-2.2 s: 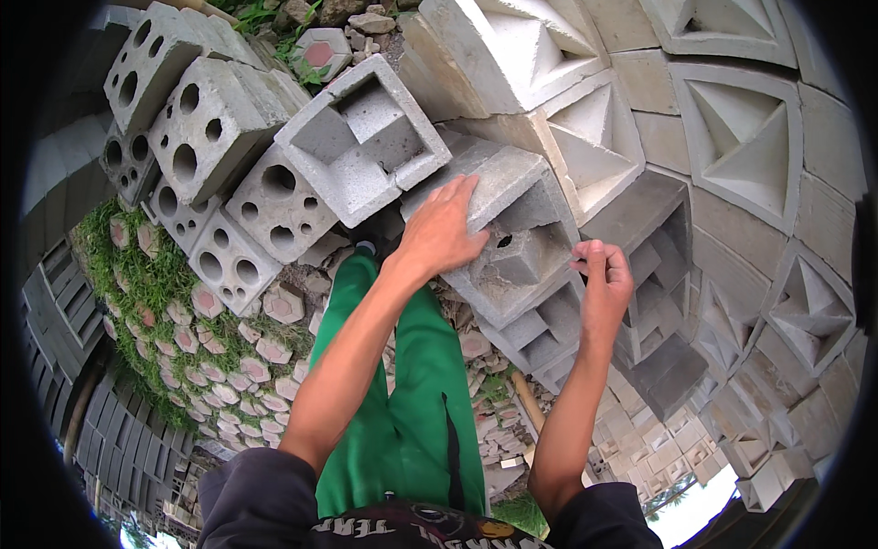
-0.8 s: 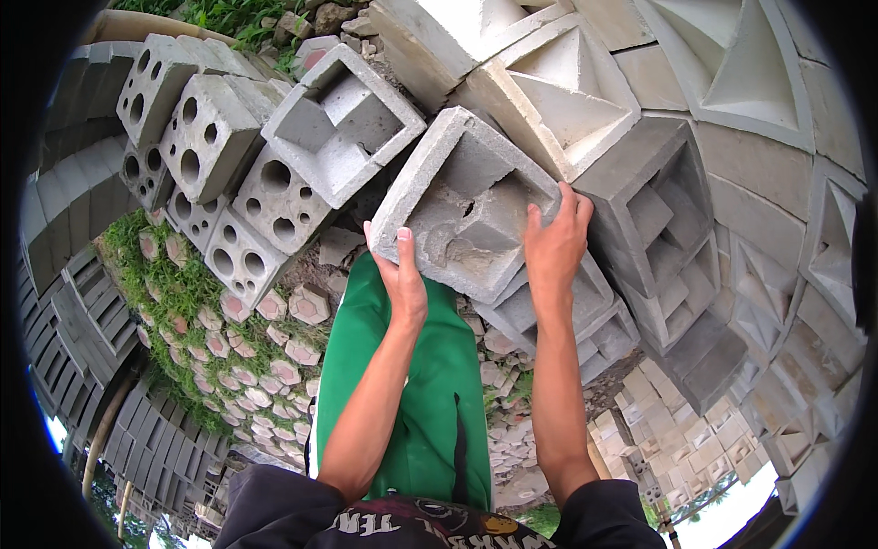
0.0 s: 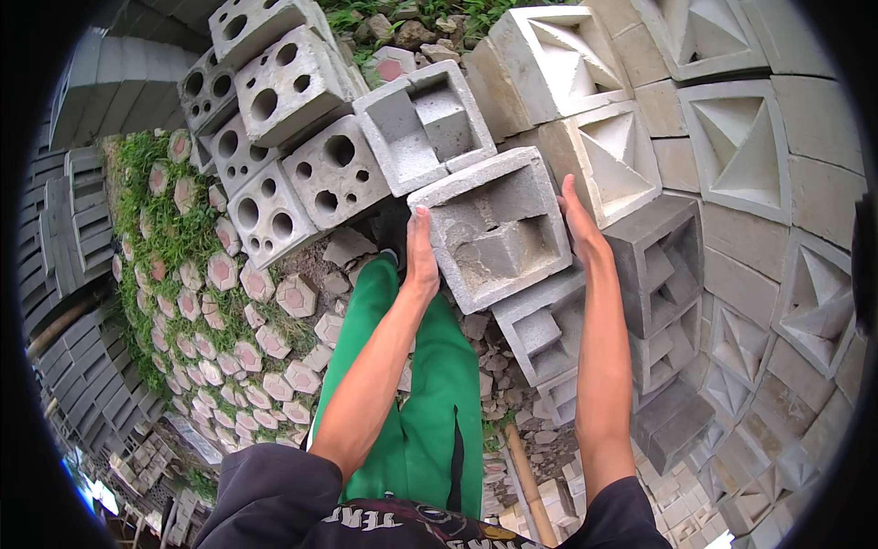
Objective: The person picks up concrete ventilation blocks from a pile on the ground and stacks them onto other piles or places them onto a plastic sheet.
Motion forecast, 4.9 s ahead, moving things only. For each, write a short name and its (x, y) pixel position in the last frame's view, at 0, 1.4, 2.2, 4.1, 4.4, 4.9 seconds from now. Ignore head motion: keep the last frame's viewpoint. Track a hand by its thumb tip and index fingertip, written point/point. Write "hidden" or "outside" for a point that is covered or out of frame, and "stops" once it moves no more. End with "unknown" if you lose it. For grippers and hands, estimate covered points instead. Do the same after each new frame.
gray square concrete ventilation block with a rough, stained interior: (490, 229) (193, 456) (155, 442) (166, 490) (164, 488) (162, 483)
left hand: (415, 210)/(433, 201) (209, 489)/(204, 477) (173, 473)/(168, 463) (177, 505)/(174, 497) (173, 501)/(169, 495) (170, 495)/(167, 488)
right hand: (571, 176)/(540, 201) (161, 420)/(175, 420) (138, 418)/(147, 419) (152, 477)/(159, 477) stops

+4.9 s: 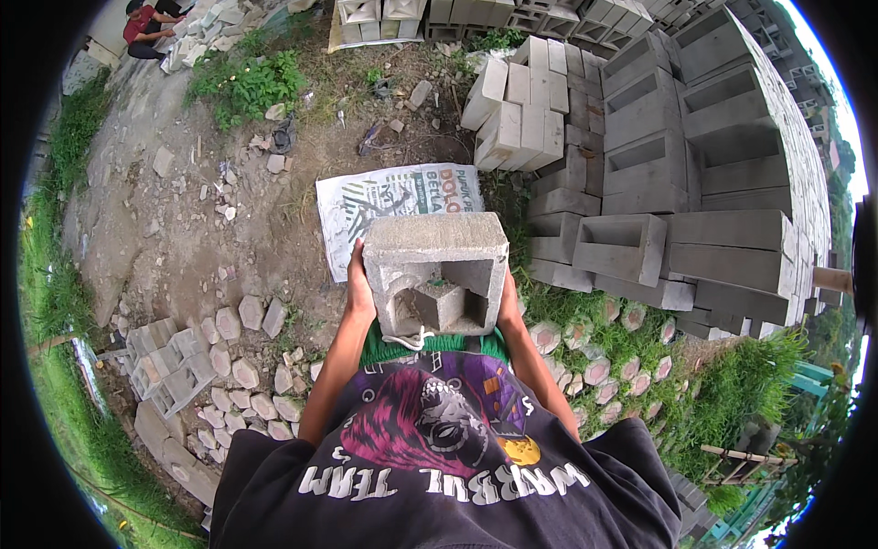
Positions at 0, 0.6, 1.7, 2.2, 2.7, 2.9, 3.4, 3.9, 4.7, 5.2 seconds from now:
gray square concrete ventilation block with a rough, stained interior: (435, 276) (440, 190) (459, 193) (456, 188) (455, 187) (455, 186) (455, 186) (456, 186) stops
left hand: (355, 243)/(383, 239) (419, 213)/(404, 183) (443, 203)/(434, 189) (439, 205)/(429, 193) (438, 206)/(429, 198) (439, 204)/(431, 197) (438, 204)/(427, 195) (441, 204)/(429, 194) (485, 224)/(470, 234) (492, 162)/(501, 190)
right hand: (504, 266)/(479, 264) (506, 222)/(484, 221) (488, 196)/(481, 206) (468, 210)/(478, 204) (472, 209)/(480, 199) (472, 207)/(480, 198) (472, 208)/(480, 198) (473, 207)/(479, 198) (489, 213)/(483, 228) (547, 183)/(535, 200)

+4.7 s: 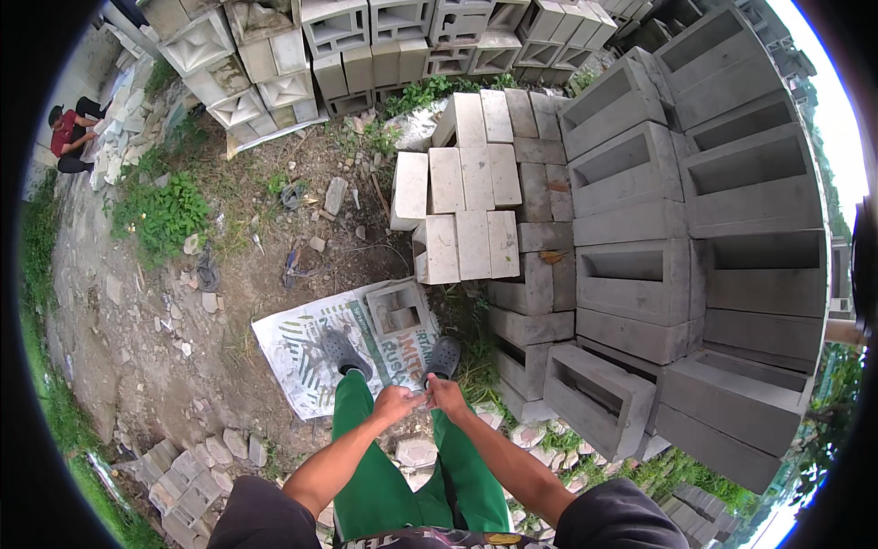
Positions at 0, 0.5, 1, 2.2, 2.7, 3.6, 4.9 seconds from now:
left hand: (424, 397)/(411, 405) (398, 395)/(422, 410) (377, 457)/(372, 451) outside outside outside outside
right hand: (428, 375)/(426, 392) (482, 400)/(470, 415) (400, 506)/(392, 514) outside outside outside outside

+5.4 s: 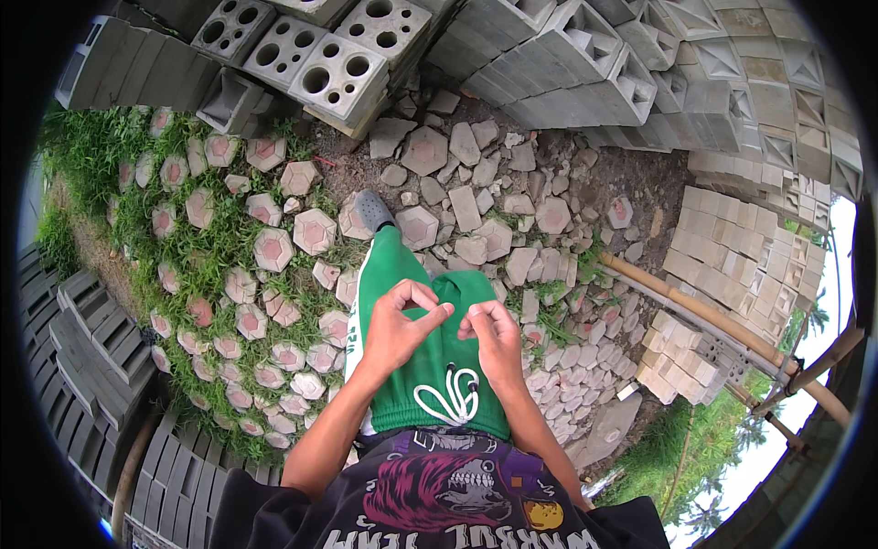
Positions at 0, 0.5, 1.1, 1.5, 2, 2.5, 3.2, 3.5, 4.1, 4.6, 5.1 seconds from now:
gray square concrete ventilation block with smooth angled recesses: outside outside outside outside (489, 35) (483, 176) (405, 318) (385, 356) (272, 374) (272, 421) (277, 450)
left hand: (446, 306)/(431, 310) (436, 162)/(452, 189) (518, 9)/(474, 26) (499, 10)/(482, 18) (470, 62)/(457, 73) (482, 201)/(434, 215) (401, 396)/(386, 358) (370, 403)/(355, 363) (268, 421)/(256, 383) (278, 447)/(266, 423) (291, 481)/(274, 462)
right hand: (475, 309)/(468, 316) (475, 172)/(471, 192) (569, 42)/(563, 44) (569, 44)/(563, 47) (559, 33)/(554, 35) (471, 127)/(464, 153) (345, 237)/(351, 254) (303, 304)/(325, 311) (193, 320)/(233, 335) (211, 404)/(241, 408) (228, 424)/(252, 423)

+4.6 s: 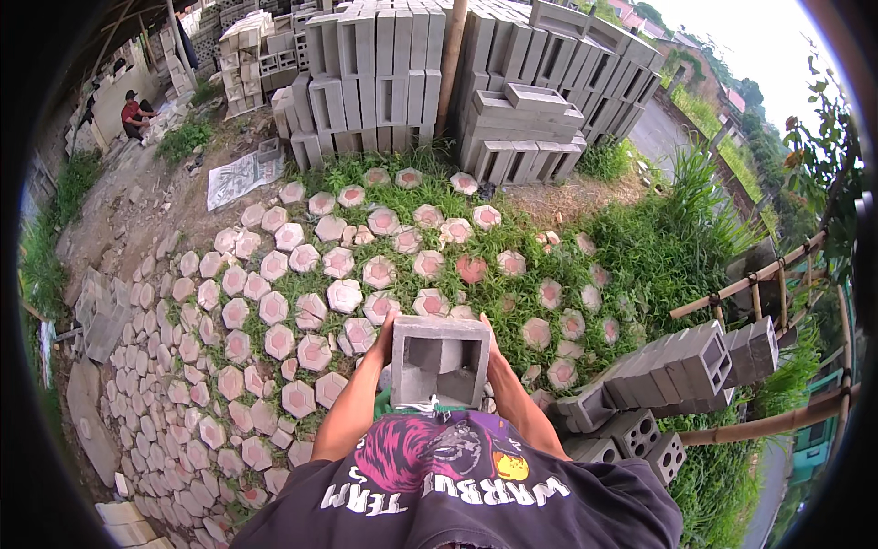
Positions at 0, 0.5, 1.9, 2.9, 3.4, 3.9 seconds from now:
gray square concrete ventilation block with smooth angled recesses: (439, 364) (396, 310) (323, 172) (279, 135) (240, 121) (230, 114)
left hand: (397, 313)/(420, 325) (349, 267)/(377, 274) (285, 157)/(302, 161) (244, 131)/(260, 135) (217, 116)/(230, 120) (219, 111)/(220, 116)
right hand: (483, 311)/(451, 321) (432, 262)/(410, 277) (341, 148)/(331, 159) (288, 122)/(280, 129) (257, 103)/(251, 112) (246, 98)/(245, 110)

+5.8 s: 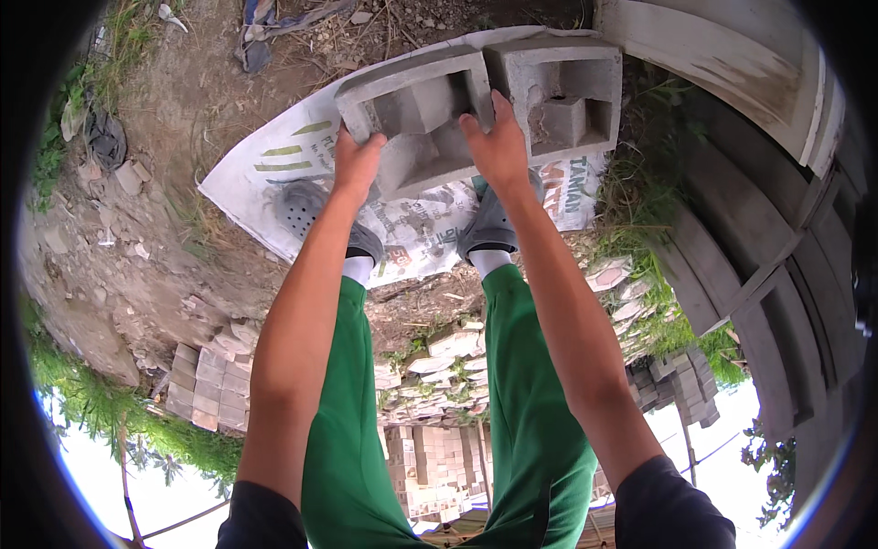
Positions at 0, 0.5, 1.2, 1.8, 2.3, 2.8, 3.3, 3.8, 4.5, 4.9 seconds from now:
gray square concrete ventilation block with smooth angled recesses: (418, 121) (429, 121) (434, 130) (440, 128) stops
left hand: (381, 138)/(364, 116) (375, 111)/(369, 61) (363, 105)/(384, 73) (379, 96)/(398, 66) (385, 94)/(399, 69) (403, 142)/(405, 100) (469, 417)/(447, 409) outside/(524, 548) outside outside
right hand: (466, 121)/(491, 99) (441, 162)/(457, 158) (436, 166)/(453, 164) (441, 163)/(455, 162) (441, 161)/(456, 165) (457, 185)/(458, 182) (497, 387)/(490, 395) (577, 543)/(556, 536) outside outside

